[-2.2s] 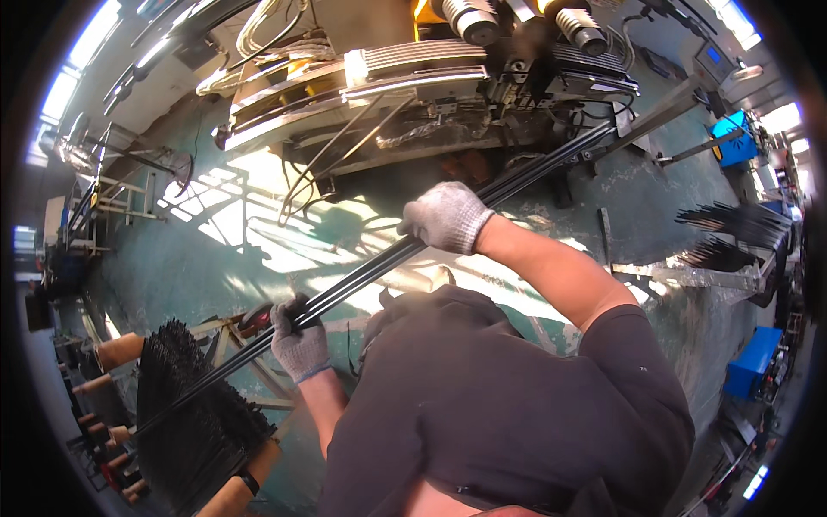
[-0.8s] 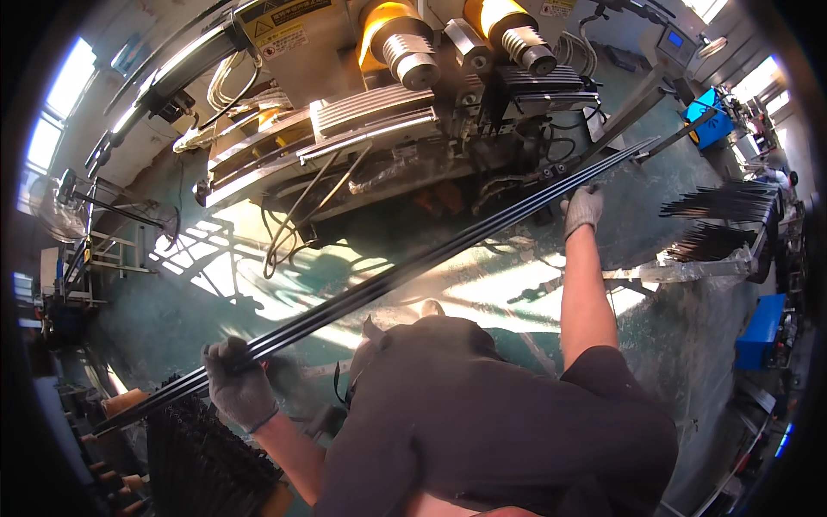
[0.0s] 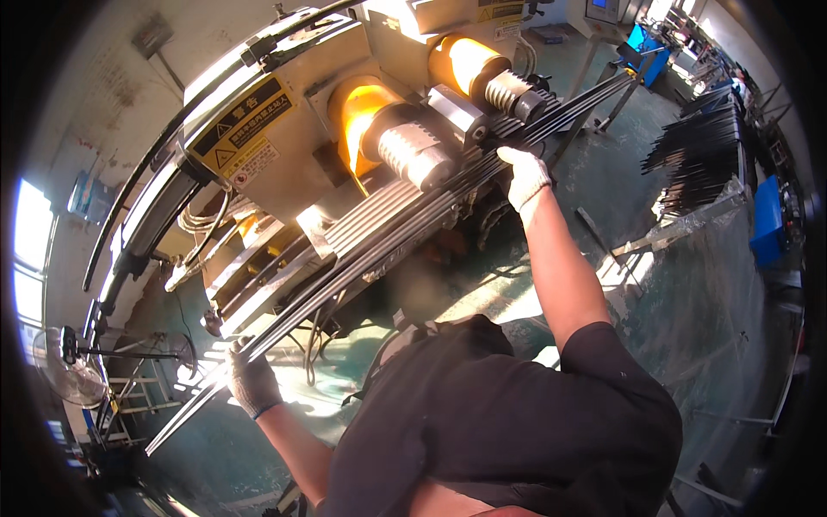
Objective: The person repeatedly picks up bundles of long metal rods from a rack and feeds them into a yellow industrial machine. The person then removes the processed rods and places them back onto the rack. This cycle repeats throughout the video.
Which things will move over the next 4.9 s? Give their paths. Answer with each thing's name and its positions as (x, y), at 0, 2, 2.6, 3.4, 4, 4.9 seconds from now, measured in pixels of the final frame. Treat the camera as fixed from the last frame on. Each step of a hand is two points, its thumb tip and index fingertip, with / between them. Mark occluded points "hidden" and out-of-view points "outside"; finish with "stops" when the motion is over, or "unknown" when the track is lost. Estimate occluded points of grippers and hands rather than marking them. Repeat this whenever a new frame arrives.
bundle of black metal rods: (452, 194) (283, 273) (205, 352) (233, 315) (301, 270) (378, 199)
left hand: (243, 351)/(243, 344) (203, 365)/(208, 345) (170, 405)/(171, 400) (166, 418)/(168, 404) (177, 413)/(175, 398) (338, 364)/(330, 362)
right hand: (496, 148)/(490, 147) (518, 236)/(516, 247) (504, 299)/(500, 301) (471, 299)/(472, 303) (480, 314)/(485, 309) (474, 243)/(479, 246)

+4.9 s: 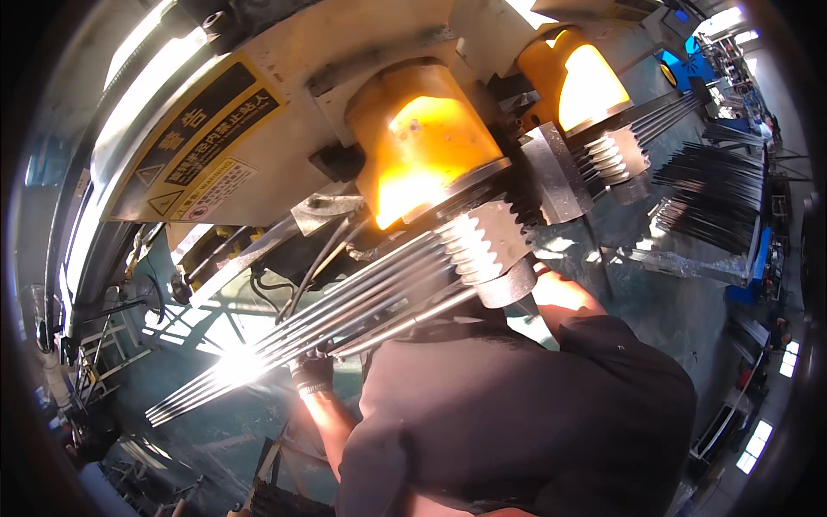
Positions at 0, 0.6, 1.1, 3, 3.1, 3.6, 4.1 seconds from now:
bundle of black metal rods: (420, 265) (420, 265) (420, 265) (595, 171) (595, 169) (626, 199) (592, 201)
left hand: (322, 349)/(312, 344) (332, 325)/(323, 320) (282, 339)/(279, 326) unknown
right hand: (487, 243)/(490, 243) (498, 318)/(503, 319) (512, 278)/(514, 276) (484, 121)/(478, 113) (495, 118)/(492, 109) (541, 132)/(527, 125) (511, 129)/(501, 124)

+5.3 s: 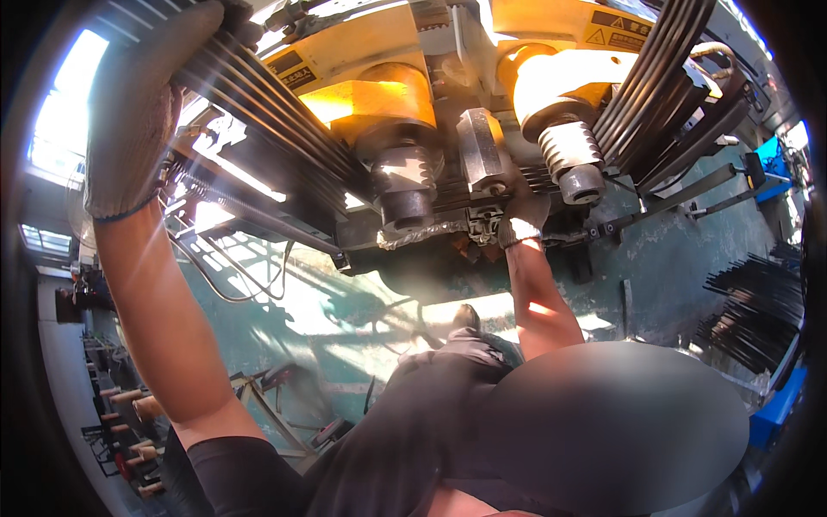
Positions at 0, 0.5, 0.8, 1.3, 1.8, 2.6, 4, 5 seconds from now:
bundle of black metal rods: (455, 196) (447, 197) (452, 214) (420, 444) outside outside hidden hidden
left hand: (204, 25)/(221, 1) (208, 32)/(223, 7) (155, 95)/(163, 43) outside outside outside outside (232, 485)/(230, 482)
right hand: (508, 164)/(512, 164) (513, 162)/(512, 157) (511, 179)/(516, 172) (482, 275)/(467, 275) (314, 471)/(314, 459) unknown

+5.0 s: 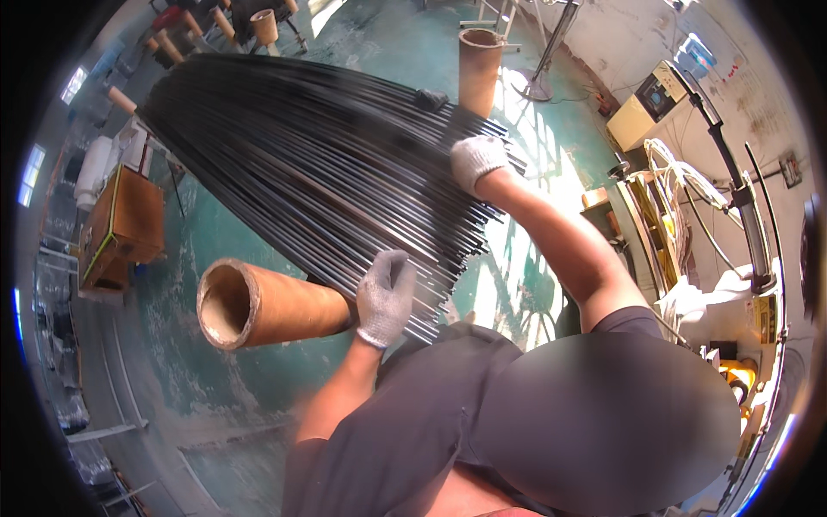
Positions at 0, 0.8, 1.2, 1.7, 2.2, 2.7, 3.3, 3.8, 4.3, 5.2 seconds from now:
bundle of black metal rods: (329, 110) (363, 165) (460, 279) (600, 362) (676, 372) (680, 398) (683, 377) (683, 372) (681, 375) (696, 341)
left hand: (411, 268)/(405, 259) (406, 224)/(416, 229) (469, 240)/(473, 243) (645, 260)/(646, 256) (707, 256)/(709, 257) (692, 278)/(688, 275) (700, 304)/(700, 314) (687, 275)/(683, 273) (686, 253)/(688, 253) (687, 236)/(691, 243)
right hand: (465, 163)/(468, 162) (489, 288)/(511, 289) (612, 417)/(615, 413) (646, 465)/(649, 462) (690, 443)/(690, 439) (695, 446)/(695, 442) (701, 436)/(703, 429) (700, 434)/(700, 425) (698, 432)/(695, 423) (666, 433)/(664, 432)

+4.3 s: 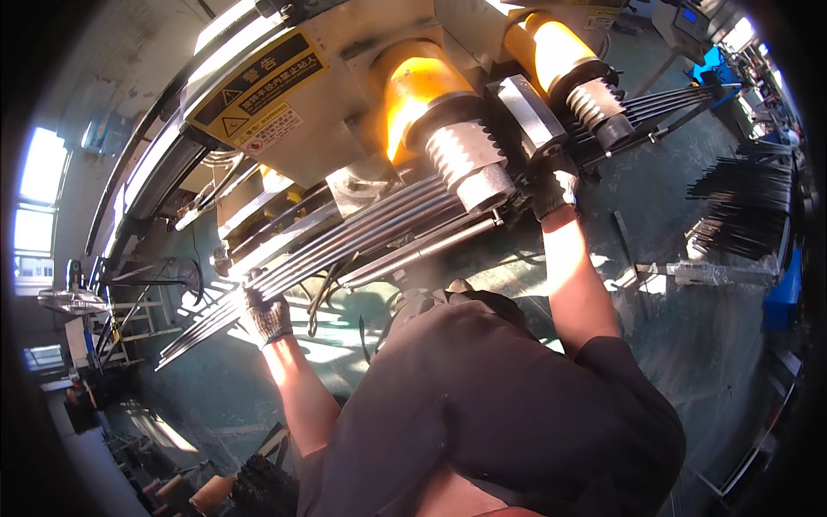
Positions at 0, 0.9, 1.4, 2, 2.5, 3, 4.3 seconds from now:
bundle of black metal rods: (433, 204) (358, 228) (302, 263) (281, 275) (285, 275) (363, 225) (418, 249)
left hand: (244, 283)/(245, 274) (221, 312)/(228, 294) (162, 368)/(170, 355) (171, 355)/(174, 346) (172, 352)/(174, 341) (168, 349)/(172, 337) (362, 301)/(360, 296)
right hand: (550, 143)/(532, 144) (539, 205)/(538, 201) (483, 290)/(478, 293) (467, 301)/(468, 307) (473, 316)/(475, 320) (469, 335)/(477, 334) (532, 227)/(537, 230)

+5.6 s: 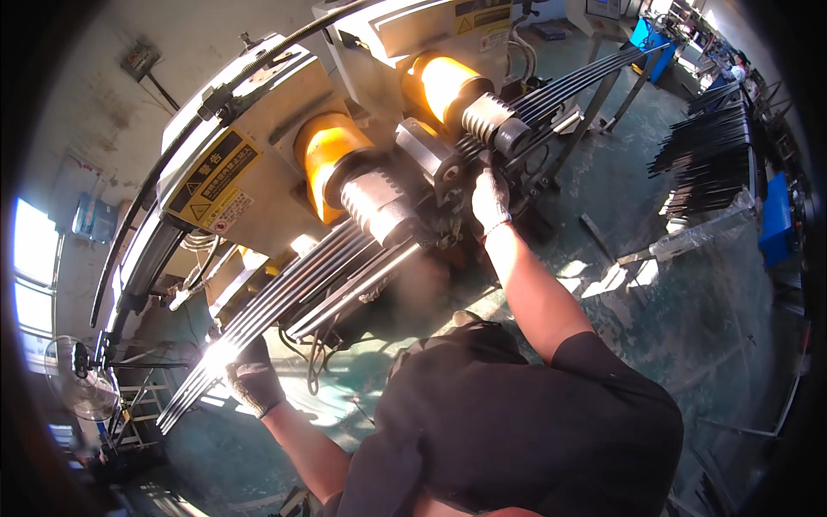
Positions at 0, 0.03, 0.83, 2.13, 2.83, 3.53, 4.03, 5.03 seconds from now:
bundle of black metal rods: (355, 243) (357, 238) (456, 177) (456, 172) (450, 173) (424, 198) (422, 204) (466, 344)
left hand: (232, 350)/(232, 329) (221, 352)/(223, 329) (129, 160)/(131, 151) (270, 26)/(245, 23) (246, 36)/(222, 36) (209, 64)/(198, 52) (189, 103)/(189, 83) outside
right hand: (461, 173)/(461, 161) (458, 169)/(459, 158) (443, 174)/(444, 154) (432, 181)/(437, 156) (437, 164)/(433, 157) (436, 191)/(430, 175) (443, 164)/(440, 167) (467, 227)/(463, 224)

